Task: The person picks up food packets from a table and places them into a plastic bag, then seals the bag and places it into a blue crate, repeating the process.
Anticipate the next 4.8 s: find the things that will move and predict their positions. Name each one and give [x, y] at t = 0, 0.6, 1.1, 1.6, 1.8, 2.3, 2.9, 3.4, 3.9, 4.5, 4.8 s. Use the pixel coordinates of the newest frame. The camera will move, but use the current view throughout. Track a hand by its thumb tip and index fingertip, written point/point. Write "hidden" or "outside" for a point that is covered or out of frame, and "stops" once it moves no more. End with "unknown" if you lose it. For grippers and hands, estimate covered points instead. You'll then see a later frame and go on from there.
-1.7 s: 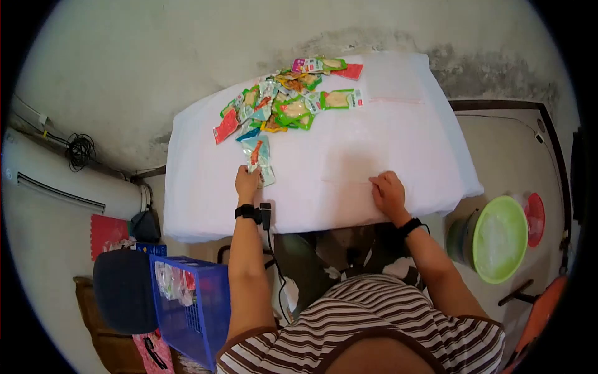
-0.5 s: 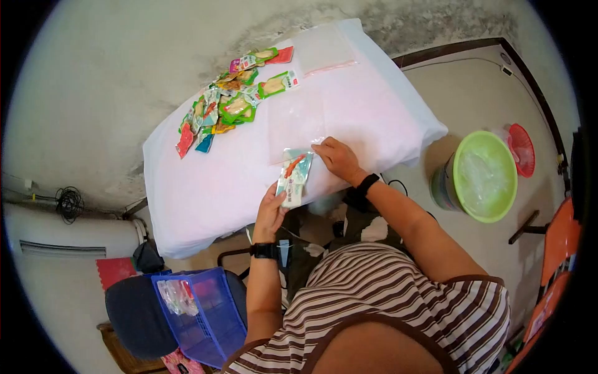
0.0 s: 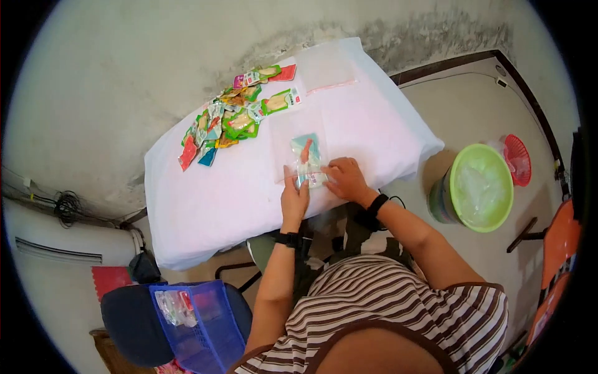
pale teal snack packet: [307, 159] [298, 148] [296, 141] stops
small green snack packet: hidden hidden hidden hidden hidden hidden hidden [211, 176] [216, 185] [220, 180] [223, 188]
yellow snack packet: [225, 143] [225, 143] [225, 143] [225, 143] [225, 143] [225, 143] [231, 144] [229, 174] [248, 194] [242, 194] [242, 194]
left hand: [305, 179]/[287, 164] [310, 194]/[298, 178] [311, 196]/[306, 183] [313, 199]/[307, 184] [307, 211]/[308, 199] [213, 154]/[217, 155] [219, 141]/[218, 141] [219, 183]/[217, 180] [239, 204]/[230, 198] [214, 188]/[214, 188] [215, 199]/[212, 194]
right hand: [327, 180]/[325, 169] [313, 169]/[310, 160] [312, 163]/[308, 157] [309, 157]/[309, 155] [320, 168]/[318, 166] [323, 169]/[321, 164] stops

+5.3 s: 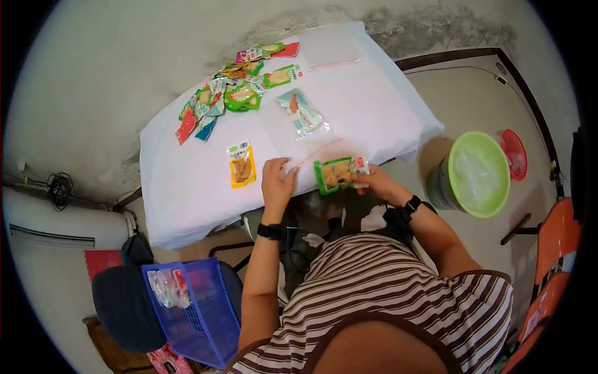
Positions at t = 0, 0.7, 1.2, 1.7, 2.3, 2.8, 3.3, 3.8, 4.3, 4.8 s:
small green snack packet: [340, 174] [314, 140] [289, 136] [270, 120] [270, 120] [270, 120] [270, 120] [270, 120] hidden hidden
yellow snack packet: [242, 165] [242, 165] [242, 165] [242, 165] [238, 162] [275, 178] [349, 171] [293, 129] [281, 119] [275, 117]
left hand: [295, 166]/[287, 158] [306, 152]/[305, 150] [301, 158]/[300, 155] [298, 157]/[297, 155] [266, 170]/[251, 159] [255, 184]/[259, 178] [309, 155]/[304, 147] [304, 150]/[303, 148] stops
right hand: [351, 173]/[350, 176] [322, 150]/[316, 149] [312, 143]/[309, 148] [291, 128]/[289, 130] [300, 137]/[297, 135] [317, 167]/[313, 146] [359, 172]/[354, 166] [305, 131]/[300, 132] [303, 125]/[300, 122] [309, 138]/[301, 137]

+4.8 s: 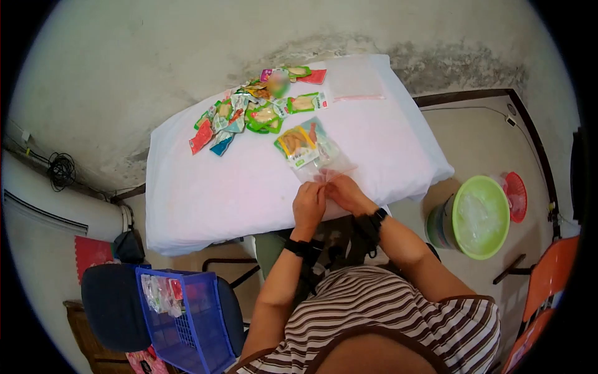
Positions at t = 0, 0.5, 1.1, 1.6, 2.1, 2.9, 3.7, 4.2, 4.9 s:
large green snack packet: [265, 115] [266, 114] [257, 117] [243, 148] [338, 196] [330, 161] [316, 138] [315, 138] hidden
left hand: [322, 185]/[321, 184] [270, 139]/[270, 131] [250, 133]/[247, 120] [233, 163]/[229, 156] [306, 192]/[314, 185] [322, 174]/[323, 170] [322, 175]/[323, 171] [317, 201]/[315, 184] [279, 160]/[282, 153]
right hand: [328, 172]/[319, 169] [374, 168]/[367, 170] [375, 168]/[369, 169] [375, 167]/[368, 169] [355, 190]/[349, 179] [341, 170]/[335, 170] [322, 155]/[328, 138] [355, 178]/[361, 162] [355, 138]/[357, 136]

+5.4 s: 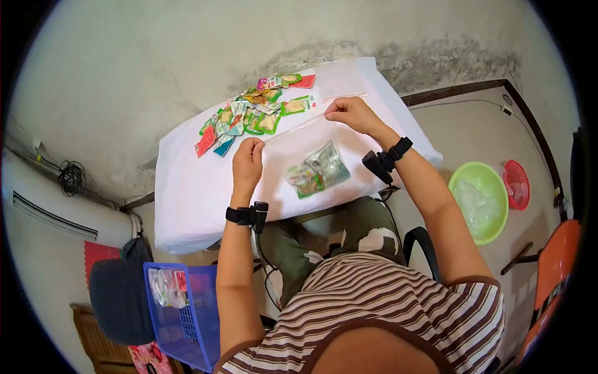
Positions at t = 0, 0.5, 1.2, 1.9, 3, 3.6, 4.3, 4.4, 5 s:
clear zip bag: [307, 158] [308, 162] [313, 159] [320, 160] [322, 170] [323, 165] [155, 291] [166, 294] [185, 284]
left hand: [260, 141]/[259, 142] [263, 149]/[262, 151] [279, 147]/[277, 145] [312, 133]/[308, 132] [297, 173]/[298, 168] [325, 180]/[325, 167] [148, 297]/[146, 296] [160, 299]/[161, 301] [185, 285]/[188, 291]
right hand: [327, 114]/[328, 114] [335, 120]/[336, 121] [338, 119]/[339, 120] [332, 126]/[333, 123] [346, 160]/[346, 163] [346, 155]/[345, 156] [333, 169]/[331, 173] [329, 171]/[327, 175] [333, 177]/[331, 180]

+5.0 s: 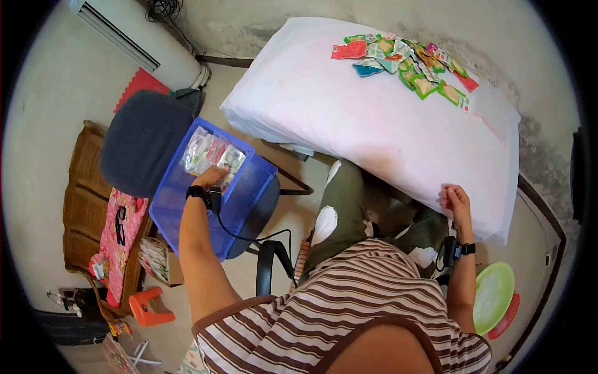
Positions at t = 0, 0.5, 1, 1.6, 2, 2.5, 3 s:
left hand: [229, 167]/[226, 173] [292, 114]/[292, 106] [418, 151]/[422, 145] stops
right hand: [450, 185]/[445, 184] [466, 170]/[464, 171] [497, 126]/[498, 120] [499, 131]/[498, 130] [500, 128]/[499, 128] [497, 141]/[496, 138] [504, 136]/[505, 136]

